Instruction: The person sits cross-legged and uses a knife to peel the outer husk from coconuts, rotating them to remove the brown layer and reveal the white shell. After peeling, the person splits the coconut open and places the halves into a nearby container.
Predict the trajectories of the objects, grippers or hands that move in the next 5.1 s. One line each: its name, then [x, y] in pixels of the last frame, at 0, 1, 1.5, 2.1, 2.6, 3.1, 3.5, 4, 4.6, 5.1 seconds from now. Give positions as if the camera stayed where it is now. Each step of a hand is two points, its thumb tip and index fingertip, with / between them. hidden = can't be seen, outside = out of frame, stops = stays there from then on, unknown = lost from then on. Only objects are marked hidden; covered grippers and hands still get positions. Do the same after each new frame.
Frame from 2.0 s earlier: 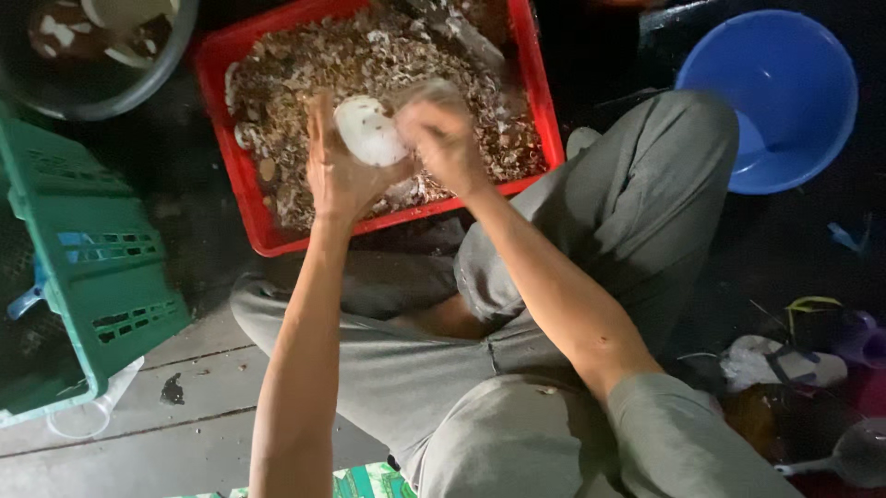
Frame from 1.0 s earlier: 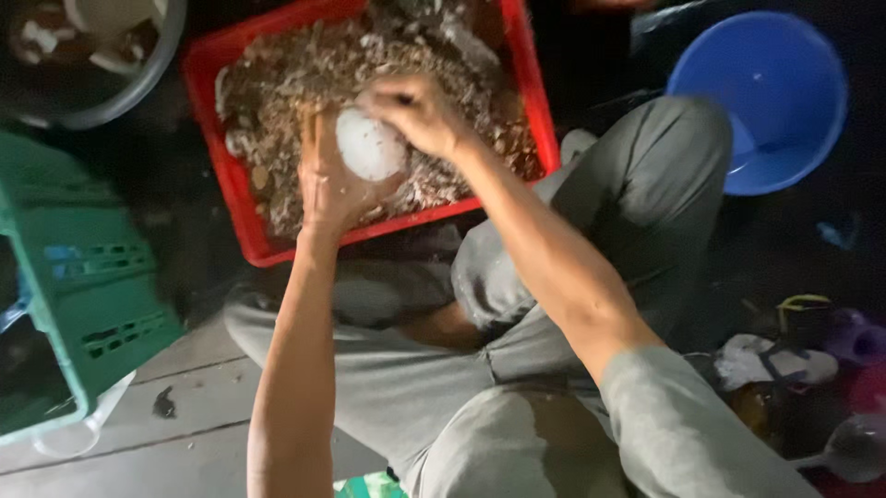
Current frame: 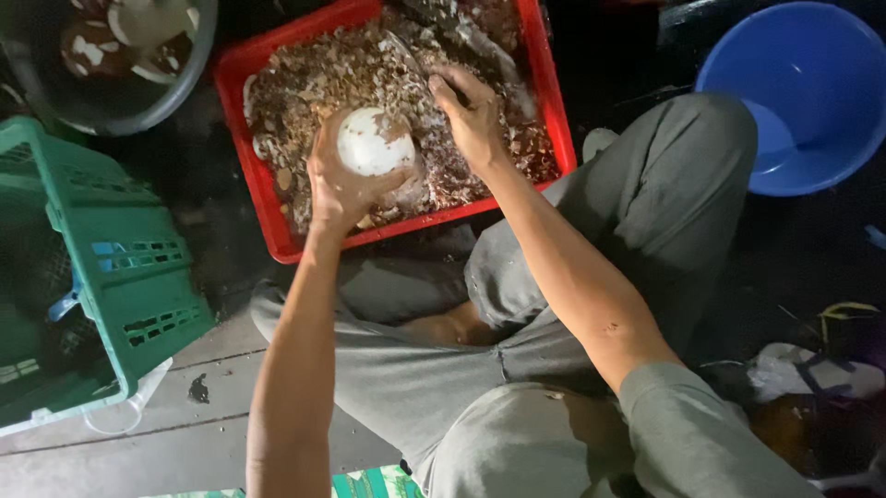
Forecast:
white peeled coconut: [374, 142] [365, 131] [369, 141] [375, 122] [378, 121] [391, 141] [377, 134] [378, 138] [363, 133] [374, 137]
small dark peeling knife: [422, 69] [353, 110] [369, 114] [416, 111] [362, 142] [443, 73] [409, 104] [392, 96] [374, 107] [391, 105]
left hand: [408, 167]/[355, 106] [412, 139]/[348, 106] [410, 144]/[346, 105] [420, 150]/[324, 100] [409, 144]/[342, 94] [427, 159]/[360, 89] [410, 158]/[349, 105] [412, 161]/[354, 113] [406, 147]/[358, 107] [413, 145]/[353, 91]
right hand: [435, 87]/[432, 75] [391, 120]/[384, 111] [370, 117]/[368, 111] [400, 130]/[401, 117] [390, 139]/[388, 132] [454, 88]/[448, 75] [416, 104]/[412, 110] [373, 118]/[372, 110] [387, 116]/[382, 100] [404, 115]/[401, 102]

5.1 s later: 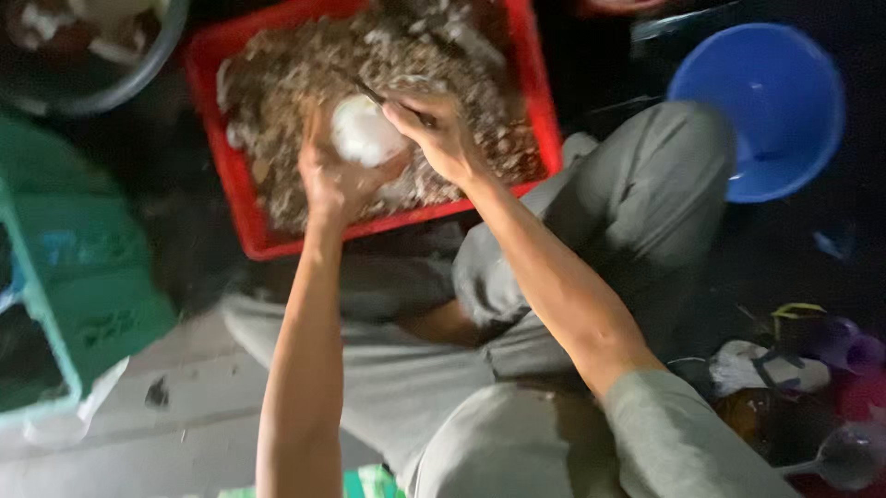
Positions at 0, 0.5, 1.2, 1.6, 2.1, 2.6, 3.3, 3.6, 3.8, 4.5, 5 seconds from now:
white peeled coconut: [367, 131] [364, 144] [376, 139] [366, 106] [377, 147] [376, 138] [380, 127] [388, 129] [375, 118] [379, 130] [384, 134]
small dark peeling knife: [383, 100] [352, 131] [388, 100] [344, 130] [439, 105] [375, 86] [387, 80] [400, 89] [372, 94] [390, 95] [417, 66]
left hand: [407, 140]/[346, 83] [407, 154]/[326, 80] [415, 163]/[328, 100] [388, 137]/[336, 101] [402, 178]/[340, 94] [414, 165]/[339, 102] [416, 153]/[320, 105] [418, 167]/[336, 91] [393, 133]/[316, 89] [410, 160]/[336, 91] [418, 175]/[346, 88]
right hand: [397, 110]/[394, 97] [387, 113]/[391, 106] [375, 100]/[371, 91] [377, 128]/[375, 119] [428, 89]/[419, 75] [359, 101]/[356, 89] [379, 106]/[379, 100] [393, 101]/[387, 99] [388, 118]/[382, 111] [364, 109]/[364, 105] [431, 85]/[424, 72]

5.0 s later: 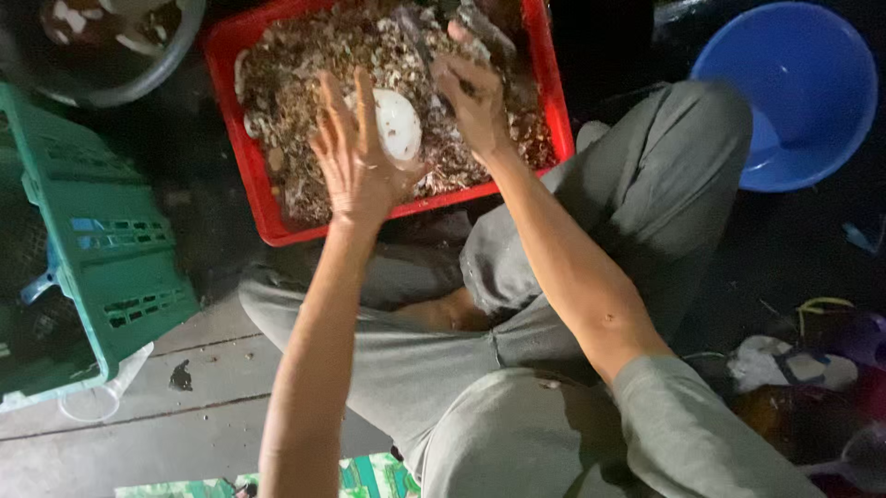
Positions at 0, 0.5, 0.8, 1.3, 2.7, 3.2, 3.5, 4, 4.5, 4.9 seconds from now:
white peeled coconut: [393, 126] [366, 130] [363, 124] [384, 133] [357, 112] [389, 138] [376, 137] [370, 128] [386, 138] [378, 140]
small dark peeling knife: [426, 58] [356, 121] [347, 107] [409, 56] [308, 136] [390, 72] [413, 104] [332, 98] [407, 54] [333, 122]
left hand: [426, 169]/[355, 80] [410, 143]/[363, 94] [403, 131]/[362, 91] [404, 177]/[364, 86] [330, 156]/[328, 98] [410, 174]/[356, 89] [421, 159]/[341, 107] [414, 149]/[334, 98] [420, 174]/[344, 100] [421, 152]/[353, 97]
right hand: [441, 77]/[434, 64] [383, 109]/[383, 107] [368, 109]/[369, 102] [424, 90]/[416, 80] [358, 134]/[355, 122] [400, 85]/[393, 81] [407, 108]/[404, 97] [380, 117]/[376, 105] [434, 81]/[432, 72] [380, 117]/[376, 112]

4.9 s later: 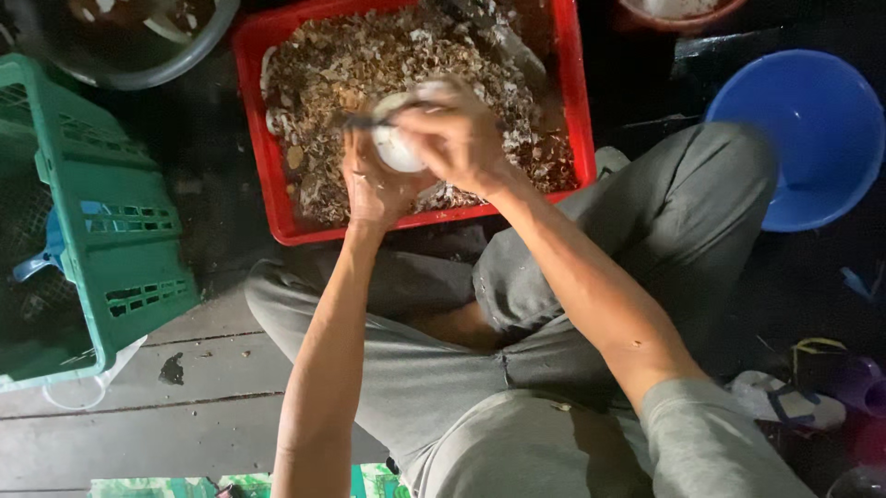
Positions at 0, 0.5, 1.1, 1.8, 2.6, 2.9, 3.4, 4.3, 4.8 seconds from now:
white peeled coconut: [399, 138] [414, 134] [406, 130] [409, 130] [414, 120] [417, 122] [405, 153] stops
small dark peeling knife: [377, 119] [444, 84] [466, 121] stops
long knife with pale handle: [501, 36] [501, 36] [501, 36] [474, 35] [390, 132] [396, 132] [407, 146] [418, 149] [423, 153]
left hand: [442, 155]/[378, 94] [435, 168]/[401, 84] [441, 166]/[369, 99] [431, 172]/[380, 89] [443, 166]/[368, 86] [439, 174]/[361, 94] unknown
right hand: [404, 116]/[400, 111] [463, 86]/[459, 82] [518, 64]/[522, 37] [502, 69]/[510, 52] [471, 174]/[460, 134] [475, 174]/[462, 135] [470, 176]/[457, 135] [470, 191]/[460, 150] [464, 192]/[455, 153]

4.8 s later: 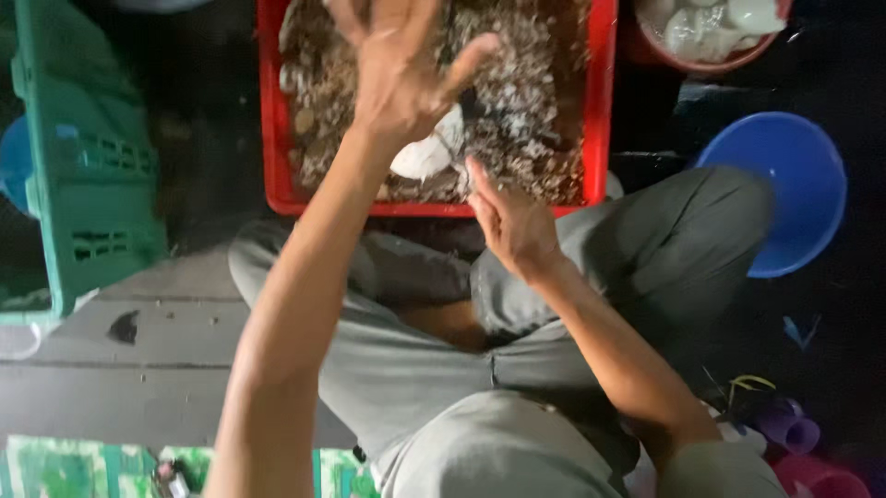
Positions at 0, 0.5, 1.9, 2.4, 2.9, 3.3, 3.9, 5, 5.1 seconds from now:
white peeled coconut: [428, 145] [427, 113] [415, 108] [427, 109] [404, 101] [449, 99] [426, 94] [415, 100] [419, 103]
long knife with pale handle: [458, 155] [442, 136] [524, 61] stops
left hand: [471, 56]/outside [455, 109]/[389, 90] [405, 118]/[374, 93] [376, 143]/[383, 82] [381, 121]/[369, 77] [436, 101]/[397, 45] [360, 47]/[341, 31] [395, 110]/[392, 87] [415, 107]/[418, 89]
right hand: [467, 198]/[464, 157] [480, 190]/[478, 154] [439, 141]/[438, 64] [491, 57]/[479, 40] [578, 4]/outside [465, 64]/[449, 45] [459, 43]/[458, 32] [473, 86]/[486, 62] [466, 98]/[479, 63]

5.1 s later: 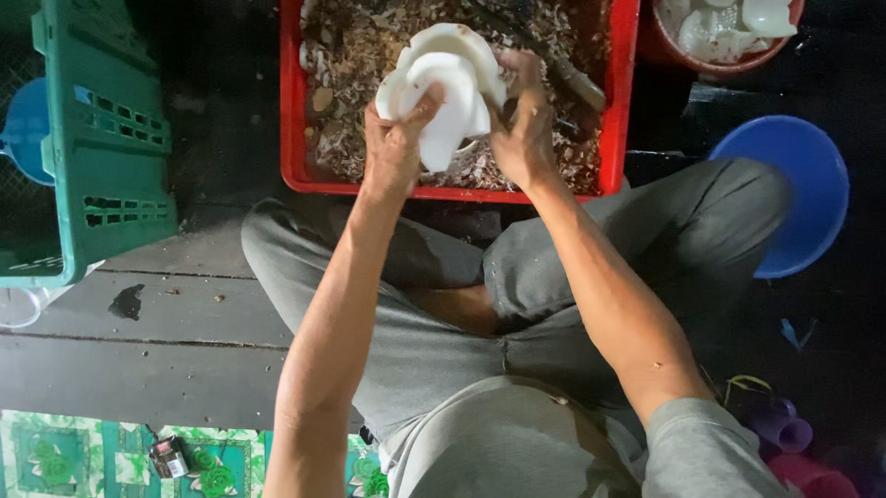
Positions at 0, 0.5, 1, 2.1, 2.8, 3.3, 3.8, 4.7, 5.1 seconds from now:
white peeled coconut: [440, 91] [459, 109] [453, 119] [559, 21] [803, 38] stops
brown unpeeled coconut: hidden hidden hidden hidden hidden hidden hidden [542, 55] [488, 58]
left hand: [438, 94]/[440, 77] [463, 117]/[406, 48] [452, 127]/[430, 71] [514, 74]/outside outside outside unknown
right hand: [485, 90]/[501, 56] [482, 103]/[472, 76] [468, 110]/[456, 57] [542, 50]/[543, 27] outside [668, 93]/[654, 90] [549, 86]/[516, 78] [549, 20]/[521, 5] [501, 69]/[492, 52]

